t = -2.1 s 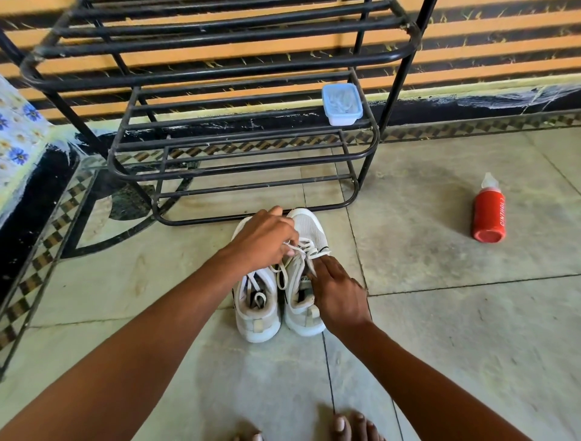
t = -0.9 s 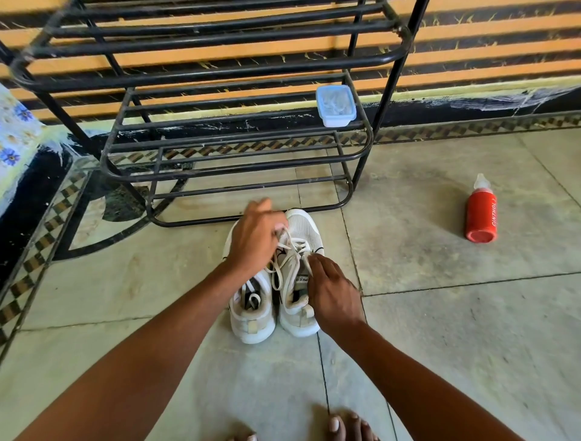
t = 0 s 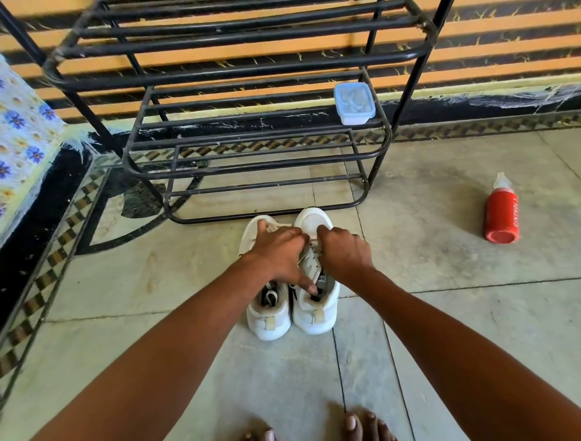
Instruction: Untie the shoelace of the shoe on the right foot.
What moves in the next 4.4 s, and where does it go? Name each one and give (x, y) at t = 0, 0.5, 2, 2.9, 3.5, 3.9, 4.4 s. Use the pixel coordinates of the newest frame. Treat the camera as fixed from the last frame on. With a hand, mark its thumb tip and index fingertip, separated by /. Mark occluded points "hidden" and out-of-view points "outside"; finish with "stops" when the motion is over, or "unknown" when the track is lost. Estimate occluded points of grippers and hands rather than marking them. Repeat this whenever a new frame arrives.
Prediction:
white shoelace: (312, 247) (316, 246) (336, 247) (328, 248) (332, 237) (329, 243) (337, 228)
right hand: (323, 243)/(323, 237) (323, 242)/(326, 239) (354, 226)/(355, 239) (340, 251)/(341, 247) (369, 224)/(364, 213) (353, 230)/(348, 229) (363, 199)/(360, 203)

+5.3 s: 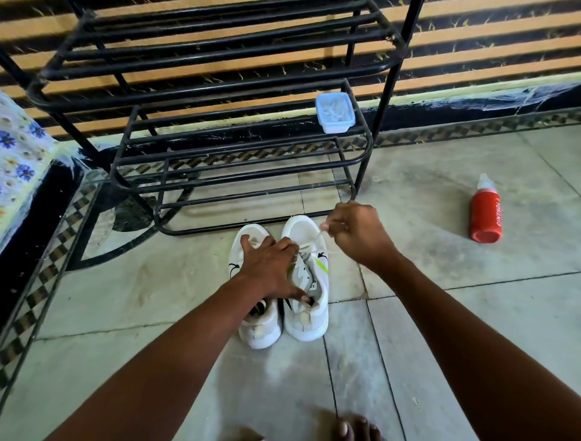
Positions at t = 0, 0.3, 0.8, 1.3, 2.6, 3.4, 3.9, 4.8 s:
white shoelace: (315, 239) (323, 243) (325, 260) (333, 272) (320, 258) (313, 254) (315, 255) (303, 249)
left hand: (312, 299)/(298, 246) (311, 298)/(298, 244) (311, 299)/(298, 247) (313, 288)/(300, 247) (293, 249)/(301, 251) (299, 238)/(299, 235) (298, 228)/(298, 228) (288, 248)/(295, 242)
right hand: (323, 225)/(329, 236) (332, 225)/(350, 239) (349, 255)/(356, 258) (359, 267)/(369, 266) (312, 284)/(312, 264) stops

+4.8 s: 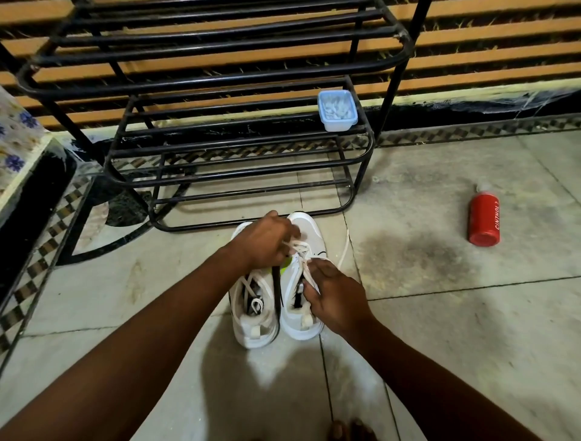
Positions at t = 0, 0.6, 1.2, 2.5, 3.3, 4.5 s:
white shoelace: (301, 248) (288, 227) (298, 248) (308, 251) (287, 252) (300, 255)
left hand: (286, 247)/(293, 241) (251, 198)/(262, 194) (282, 249)/(288, 246) (302, 256)/(305, 253) (269, 236)/(271, 231) (292, 277)/(289, 244)
right hand: (307, 285)/(310, 265) (308, 285)/(310, 265) (307, 286)/(310, 267) (315, 260)/(316, 253) (314, 262)/(316, 255) (312, 266)/(311, 255)

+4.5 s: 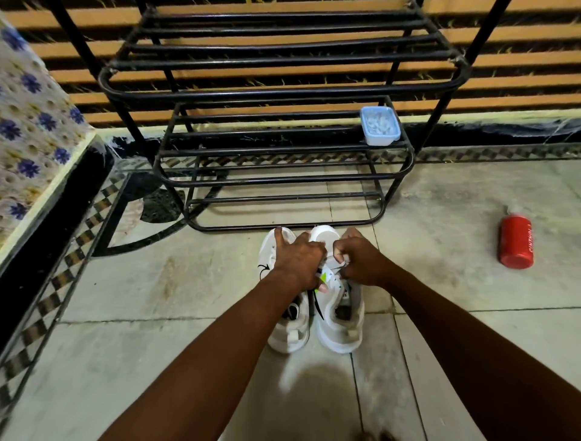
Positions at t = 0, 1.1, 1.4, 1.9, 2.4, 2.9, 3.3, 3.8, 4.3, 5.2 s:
white shoelace: (334, 264) (346, 254) (346, 255) (334, 258) (354, 247) (341, 260) (360, 244) (346, 260) (366, 242) (349, 258)
right hand: (346, 275)/(346, 264) (357, 233)/(356, 236) (348, 254)/(359, 263) (339, 259)/(337, 243) (381, 212)/(373, 216) (356, 269)/(356, 271) (384, 207)/(382, 218) (368, 267)/(359, 257) (384, 206)/(381, 217) (364, 256)/(377, 265)

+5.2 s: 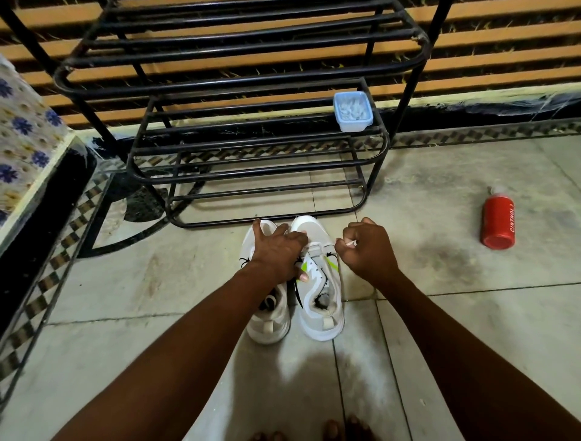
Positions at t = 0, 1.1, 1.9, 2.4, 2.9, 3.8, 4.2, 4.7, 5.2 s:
white shoelace: (327, 247) (343, 248) (309, 241) (329, 251) (304, 221) (312, 242) (303, 240) (312, 244) (297, 228)
left hand: (306, 274)/(306, 234) (292, 250)/(296, 237) (297, 200)/(300, 200) (291, 240)/(296, 239) (299, 182)/(303, 190) (280, 211)/(293, 203) (290, 198)/(292, 206) (291, 241)/(298, 234) (265, 209)/(278, 203)
right hand: (341, 244)/(354, 252) (317, 270)/(321, 261) stops

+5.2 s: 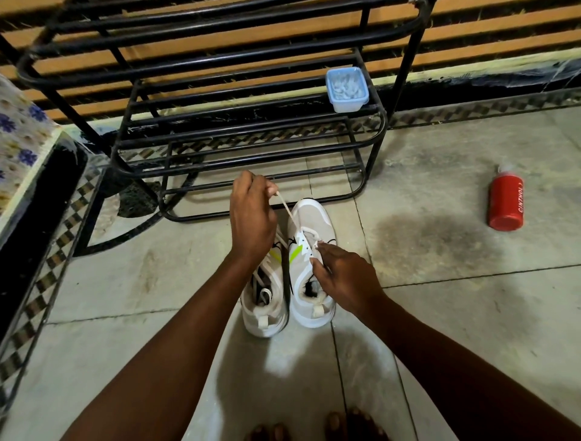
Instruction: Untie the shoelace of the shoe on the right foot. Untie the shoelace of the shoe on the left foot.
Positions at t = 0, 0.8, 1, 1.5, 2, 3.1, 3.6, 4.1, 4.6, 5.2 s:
white shoelace: (290, 218) (302, 235) (304, 238) (295, 232) (303, 235) (305, 237) (302, 233) (280, 220) (345, 213) (397, 239)
left hand: (256, 199)/(270, 193) (288, 241)/(291, 232) (286, 237)/(295, 231) (266, 225)/(271, 215) (292, 222)/(295, 223) (286, 235)/(288, 227) (293, 233)/(290, 223) (275, 193)/(277, 192) (339, 168)/(342, 161) (391, 229)/(389, 218)
right hand: (316, 260)/(317, 251) (318, 268)/(319, 244) (318, 270)/(317, 244) (324, 267)/(320, 241) (315, 270)/(315, 247) (320, 265)/(319, 243) (320, 265)/(318, 244) (314, 261)/(317, 246) (353, 228)/(351, 227) (414, 244)/(402, 235)

